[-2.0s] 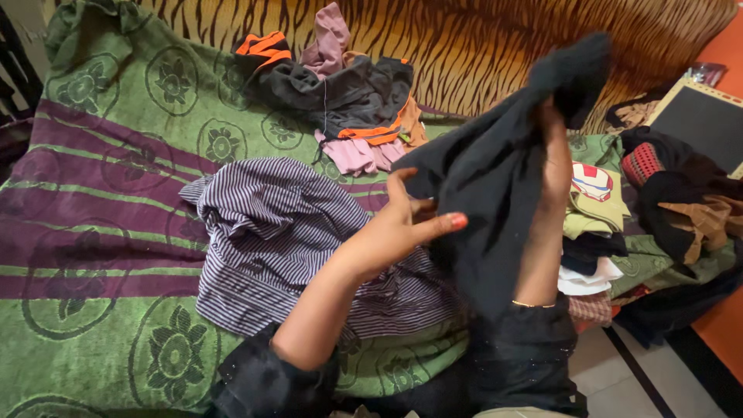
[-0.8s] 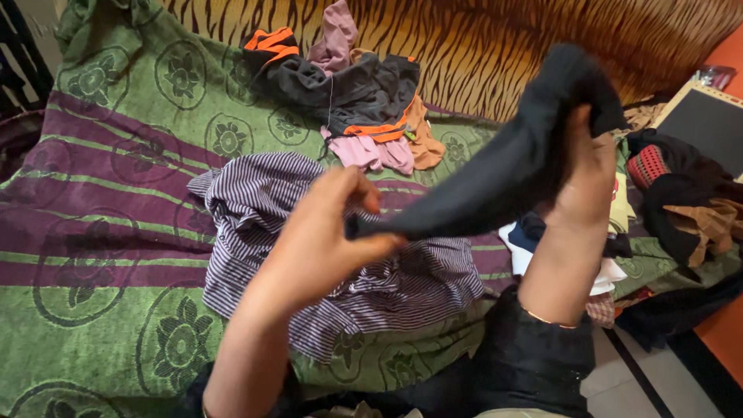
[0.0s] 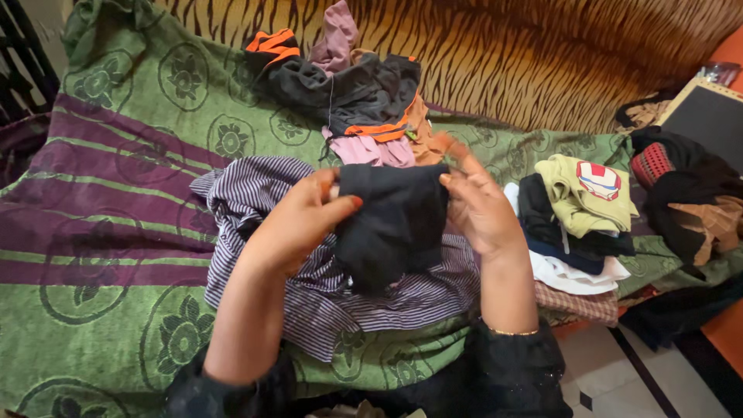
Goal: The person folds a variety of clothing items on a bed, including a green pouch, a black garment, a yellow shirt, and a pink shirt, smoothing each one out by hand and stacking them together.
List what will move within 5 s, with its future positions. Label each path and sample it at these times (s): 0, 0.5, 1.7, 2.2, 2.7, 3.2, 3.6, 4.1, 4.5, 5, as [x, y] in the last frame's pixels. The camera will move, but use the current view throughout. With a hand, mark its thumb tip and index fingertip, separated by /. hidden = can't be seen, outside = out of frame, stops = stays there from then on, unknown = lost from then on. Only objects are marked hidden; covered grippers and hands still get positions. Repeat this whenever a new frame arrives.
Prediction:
black garment: [392, 221] [409, 229] [370, 216] [401, 209] [529, 192] [590, 180] [591, 177] [605, 179] [609, 196] [583, 192]
left hand: [361, 202]/[374, 183] [377, 203]/[364, 184] [338, 191]/[328, 185] [364, 213]/[357, 176] [434, 254]/[413, 199] [422, 280]/[405, 219] [420, 278]/[404, 215] [604, 249]/[594, 206] [592, 215]/[596, 200] [586, 223]/[571, 186]
right hand: [446, 182]/[443, 140] [445, 208]/[460, 188] [412, 205]/[392, 203] [397, 234]/[393, 231] [549, 220]/[548, 211] [580, 216]/[579, 186] [595, 217]/[582, 183] [594, 232]/[591, 191] [661, 187]/[652, 176] [574, 195]/[581, 173]

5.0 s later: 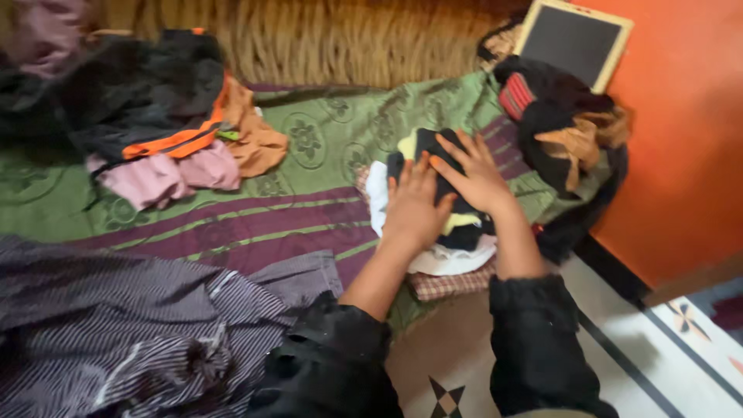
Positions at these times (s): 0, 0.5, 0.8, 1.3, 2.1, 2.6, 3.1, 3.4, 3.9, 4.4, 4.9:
pink printed T-shirt: [168, 176] [168, 176] [168, 176] [172, 176] [193, 196] [188, 197] [155, 190] [198, 188] [268, 88] [305, 68] [333, 101]
dark grey pants with orange stripes: [122, 99] [122, 99] [122, 99] [122, 99] [122, 99] [122, 99] [122, 99] [122, 99] [109, 126] [90, 100] outside
left hand: [453, 199]/[430, 159] [450, 204]/[438, 165] [436, 226]/[415, 189] [173, 236]/[148, 217] [158, 254]/[62, 180] [60, 224]/[76, 213] [26, 187]/[94, 188] [104, 209]/[90, 182] [202, 243]/[154, 190] [153, 140]/[109, 118] [158, 238]/[121, 228]
right hand: [437, 167]/[441, 139] [471, 145]/[479, 134] [484, 123]/[496, 113] [206, 202]/[210, 167] [140, 155]/[137, 140] [226, 122]/[231, 133] [79, 220]/[94, 175] [199, 173]/[184, 148] [299, 68]/[266, 44] [370, 57]/[340, 12] [360, 77]/[338, 44]

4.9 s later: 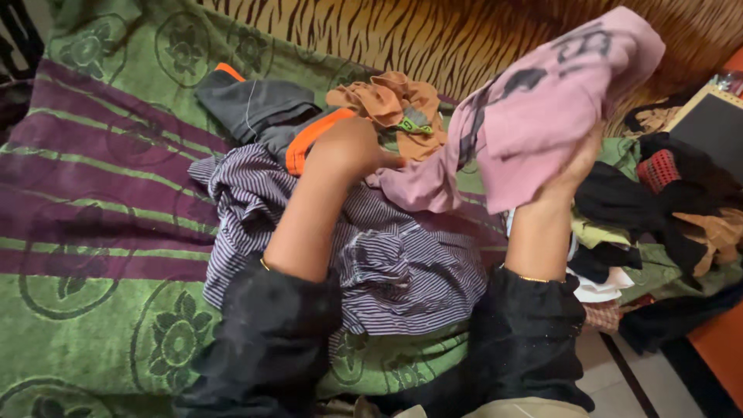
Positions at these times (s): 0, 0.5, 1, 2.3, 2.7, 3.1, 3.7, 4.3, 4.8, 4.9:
pink printed T-shirt: [540, 116] [549, 114] [493, 148] [534, 140] [553, 165] [537, 145] [333, 257] [303, 260] [312, 268] [312, 270]
dark grey pants with orange stripes: [273, 116] [291, 126] stops
left hand: [402, 174]/[370, 162] [449, 165]/[427, 128] [347, 101]/[375, 112] [369, 127]/[353, 88] [378, 178]/[373, 144] [329, 135]/[317, 116] [143, 174]/[147, 176] [124, 232]/[129, 233] [153, 284]/[64, 268] [160, 294]/[95, 275]
right hand: [584, 103]/[570, 76] [593, 105]/[579, 76] [583, 114]/[569, 91] [687, 115]/[675, 83] [708, 122]/[696, 92] [695, 123]/[684, 97] [479, 196]/[472, 190] [432, 246]/[444, 213] [340, 307]/[340, 276] [366, 302]/[366, 270]

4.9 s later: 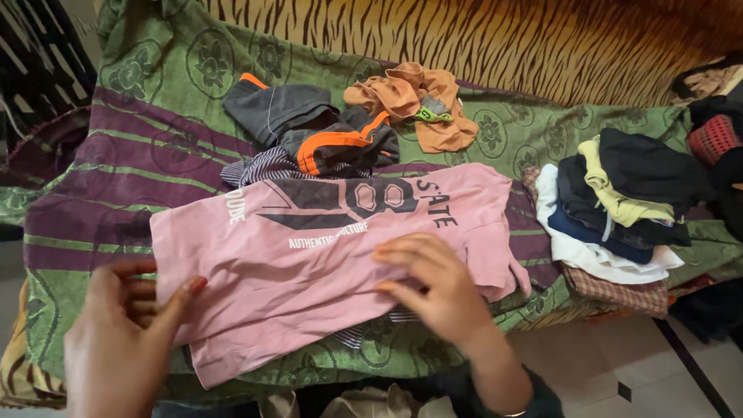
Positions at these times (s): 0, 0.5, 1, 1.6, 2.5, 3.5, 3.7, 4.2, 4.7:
pink printed T-shirt: [331, 261] [337, 263] [352, 264] [364, 258] [363, 247] [366, 243] [363, 245] stops
left hand: [201, 287]/[148, 272] [200, 314]/[129, 293] [211, 343]/[177, 311] [371, 249]/[351, 212] [388, 249]/[357, 208] stops
right hand: [381, 289]/[380, 259] [466, 249]/[464, 221] [475, 270]/[469, 257] [408, 235]/[402, 203] [525, 232]/[531, 226] [503, 300]/[521, 240] [524, 274]/[522, 261] [589, 267]/[582, 245] [534, 292]/[533, 269]

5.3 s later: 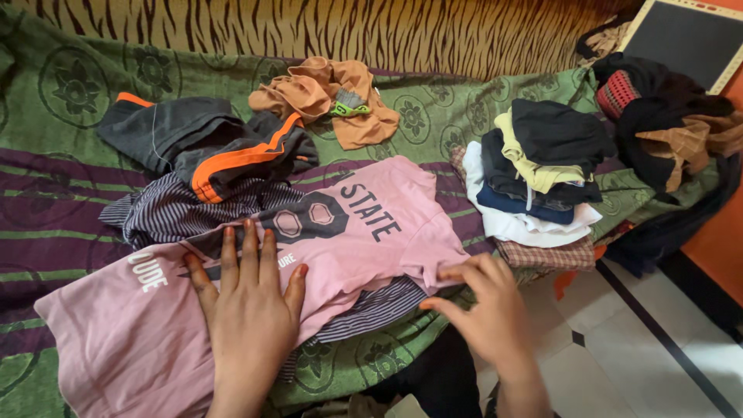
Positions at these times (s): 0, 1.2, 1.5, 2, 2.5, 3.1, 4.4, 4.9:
pink printed T-shirt: [273, 267] [270, 266] [271, 265] [272, 267] [275, 271] [241, 279] [243, 288] [246, 287]
left hand: [301, 267]/[264, 232] [299, 268]/[262, 232] [300, 267]/[263, 232] [299, 267]/[262, 231] [302, 267]/[263, 232] [401, 304]/[379, 242] [261, 410]/[225, 402] outside
right hand: [428, 304]/[447, 281] [415, 289]/[417, 272] [440, 279]/[449, 270] [446, 243]/[451, 228] [459, 238]/[467, 234] [462, 175]/[447, 157] [227, 370]/[210, 293] outside/[118, 396]

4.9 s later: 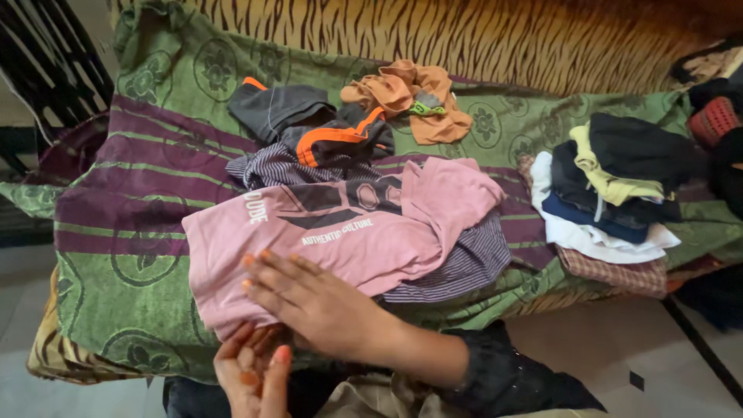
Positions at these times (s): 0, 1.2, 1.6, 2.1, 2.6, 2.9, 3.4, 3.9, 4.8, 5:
pink printed T-shirt: [331, 238] [412, 210] [408, 218] [408, 212] [448, 174] [460, 196] [474, 194] [510, 158] outside [686, 137]
left hand: [284, 355]/[245, 333] [359, 202]/[317, 175] [339, 199]/[313, 184] [342, 202]/[315, 167] [405, 161]/[382, 144] [430, 185]/[392, 165] [445, 159]/[427, 142] [542, 171]/[513, 120] [513, 179]/[501, 157] [584, 153]/[575, 131]
right hand: [282, 329]/[245, 284] [408, 234]/[401, 219] [424, 270]/[429, 233] [391, 268]/[417, 215] [482, 168]/[470, 165] [498, 174]/[517, 160] [448, 194]/[460, 155] [550, 172]/[536, 166] outside [735, 158]/[713, 127]

